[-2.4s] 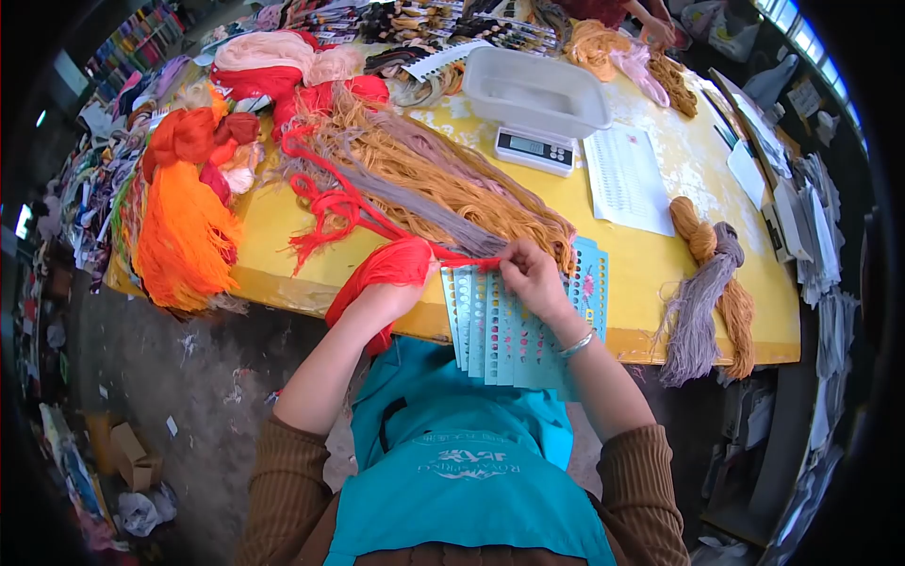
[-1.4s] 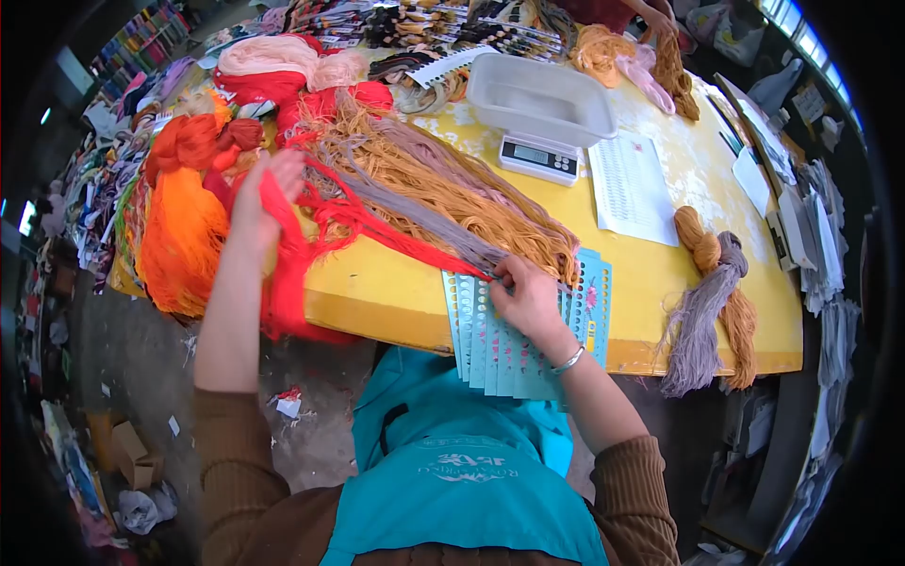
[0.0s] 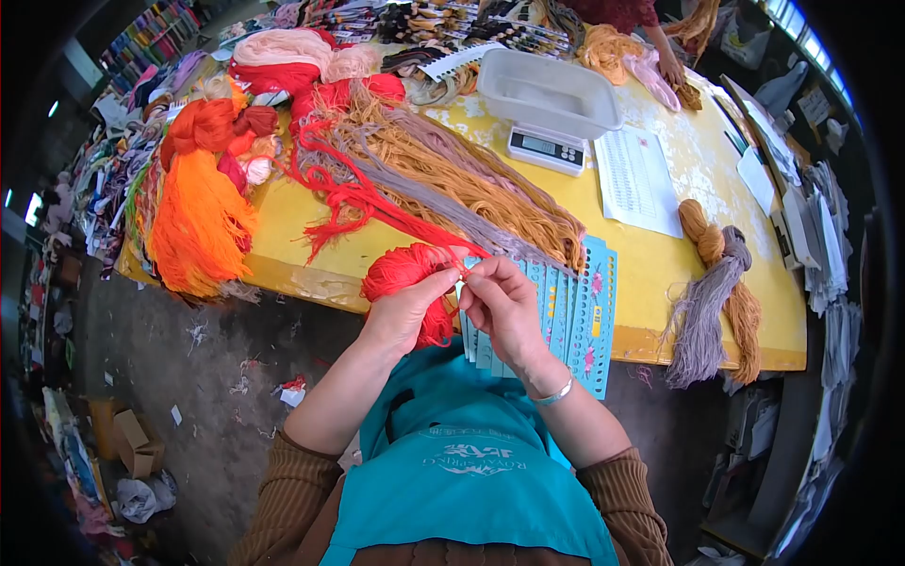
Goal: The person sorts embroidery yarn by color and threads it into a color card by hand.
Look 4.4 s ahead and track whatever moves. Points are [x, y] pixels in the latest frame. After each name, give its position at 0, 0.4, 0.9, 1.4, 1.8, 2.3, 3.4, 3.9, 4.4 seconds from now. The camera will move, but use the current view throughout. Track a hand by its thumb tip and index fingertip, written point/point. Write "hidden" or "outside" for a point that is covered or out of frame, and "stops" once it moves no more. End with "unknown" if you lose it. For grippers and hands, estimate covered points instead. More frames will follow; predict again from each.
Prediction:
red yarn skein: [410, 277] [410, 275] [408, 273] [408, 272] [421, 283] [428, 288] [406, 274] stops
left hand: [451, 272]/[456, 251] [456, 269]/[461, 247] [454, 270]/[458, 246] [454, 267]/[458, 244] [432, 260]/[456, 257] [431, 245]/[484, 249] [444, 268]/[449, 246] stops

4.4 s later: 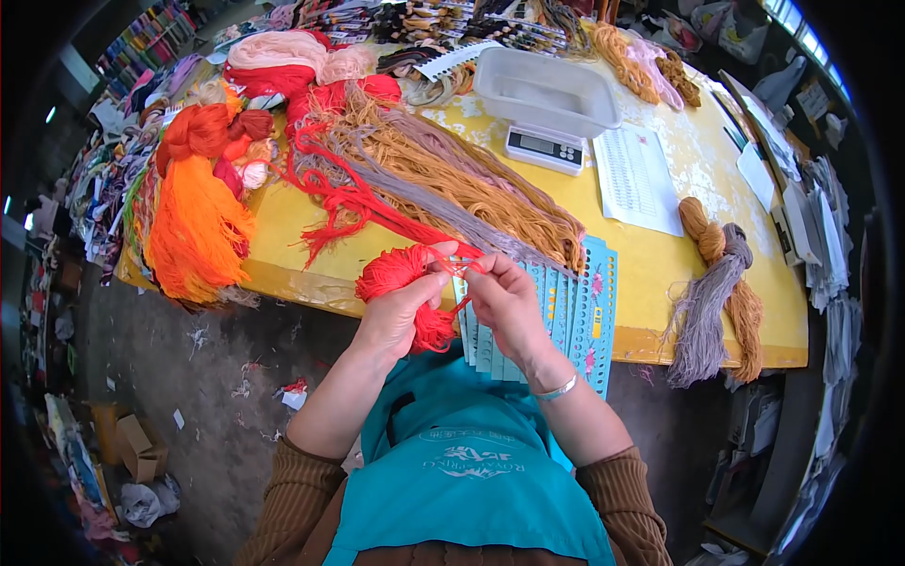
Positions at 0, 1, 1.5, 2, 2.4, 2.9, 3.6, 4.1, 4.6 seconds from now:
red yarn skein: [404, 279] [421, 294] [419, 289] [387, 304] [298, 322] [238, 350] [453, 286] [445, 282] [453, 277]
small bunch of red yarn strands: hidden hidden hidden [457, 292] [472, 269] [735, 288] [651, 295] [643, 293] [642, 293]
left hand: [445, 278]/[448, 247] [433, 265]/[467, 256] [442, 260]/[471, 252] [399, 260]/[426, 272] [186, 282]/[186, 301] [143, 317]/[152, 287] [517, 285]/[511, 288] [498, 260]/[502, 269] [512, 268]/[511, 263]
right hand: [473, 273]/[473, 274] [448, 281]/[448, 281] [468, 275]/[471, 274] [469, 296]/[470, 295] [620, 172]/[619, 197] [842, 216]/[840, 204] [526, 301]/[517, 260] [531, 268]/[531, 265] [530, 268]/[532, 265]

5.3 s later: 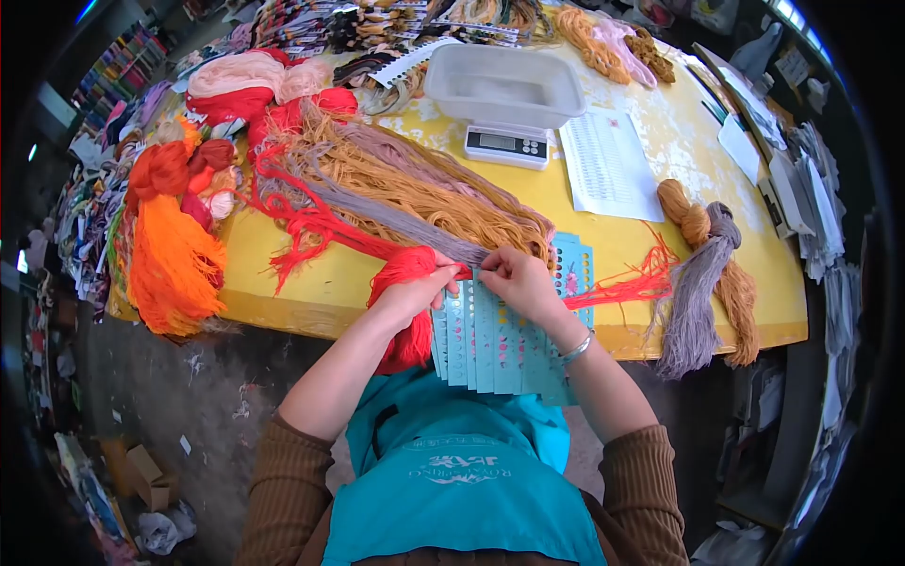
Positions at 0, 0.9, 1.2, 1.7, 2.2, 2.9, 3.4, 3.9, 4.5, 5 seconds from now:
red yarn skein: [403, 290] [368, 314] [288, 280] [379, 309] [395, 318] [378, 306] [378, 308] [397, 320] [385, 315] [388, 317]
small bunch of red yarn strands: [611, 293] [430, 260] [362, 231] [342, 225] stops
left hand: [456, 268]/[457, 271] [391, 236]/[379, 247] [264, 174]/[273, 177] [374, 236]/[429, 231] [398, 284]/[430, 274] [421, 292]/[426, 276] [415, 293]/[430, 293] [396, 279]/[442, 271] [389, 286]/[422, 273] [389, 284]/[426, 272]
right hand: [484, 278]/[490, 269] [483, 270]/[490, 267] [492, 277]/[492, 266] [452, 277]/[451, 270] [457, 293]/[458, 294] [448, 292]/[446, 297] [442, 298]/[443, 304] [421, 302]/[424, 302] [445, 292]/[444, 294] [431, 303]/[434, 300]

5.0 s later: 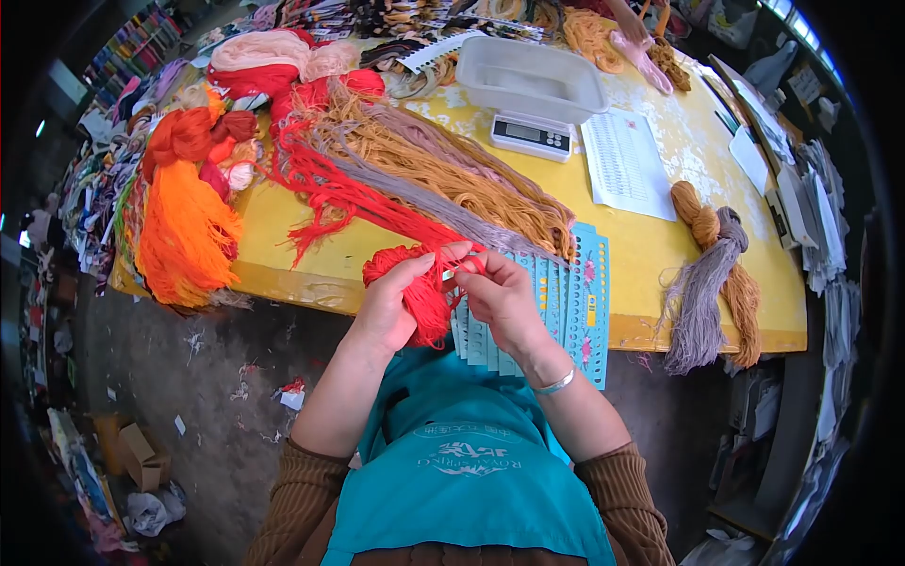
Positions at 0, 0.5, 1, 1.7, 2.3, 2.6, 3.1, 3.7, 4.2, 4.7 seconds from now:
red yarn skein: [419, 287] [414, 278] [414, 277] [314, 293] [257, 327] [397, 285] [440, 275] [451, 269] [461, 262] [442, 270]
small bunch of red yarn strands: hidden hidden hidden [460, 263] [706, 269] [641, 273] stops
left hand: [423, 253]/[458, 246] [443, 272]/[453, 249] [446, 273]/[456, 248] [222, 249]/[220, 260] [190, 275]/[213, 236] [483, 275]/[494, 267] [510, 262]/[508, 268] [512, 263]/[515, 263] [519, 262]/[521, 263] [493, 255]/[492, 258]
right hand: [463, 276]/[466, 273] [464, 279]/[475, 276] [467, 277]/[476, 274] [563, 208]/[556, 222] [788, 207]/[785, 191] [546, 280]/[540, 241] [525, 272]/[525, 264] [537, 262]/[537, 260] [533, 260]/[535, 258] [528, 267]/[534, 263]

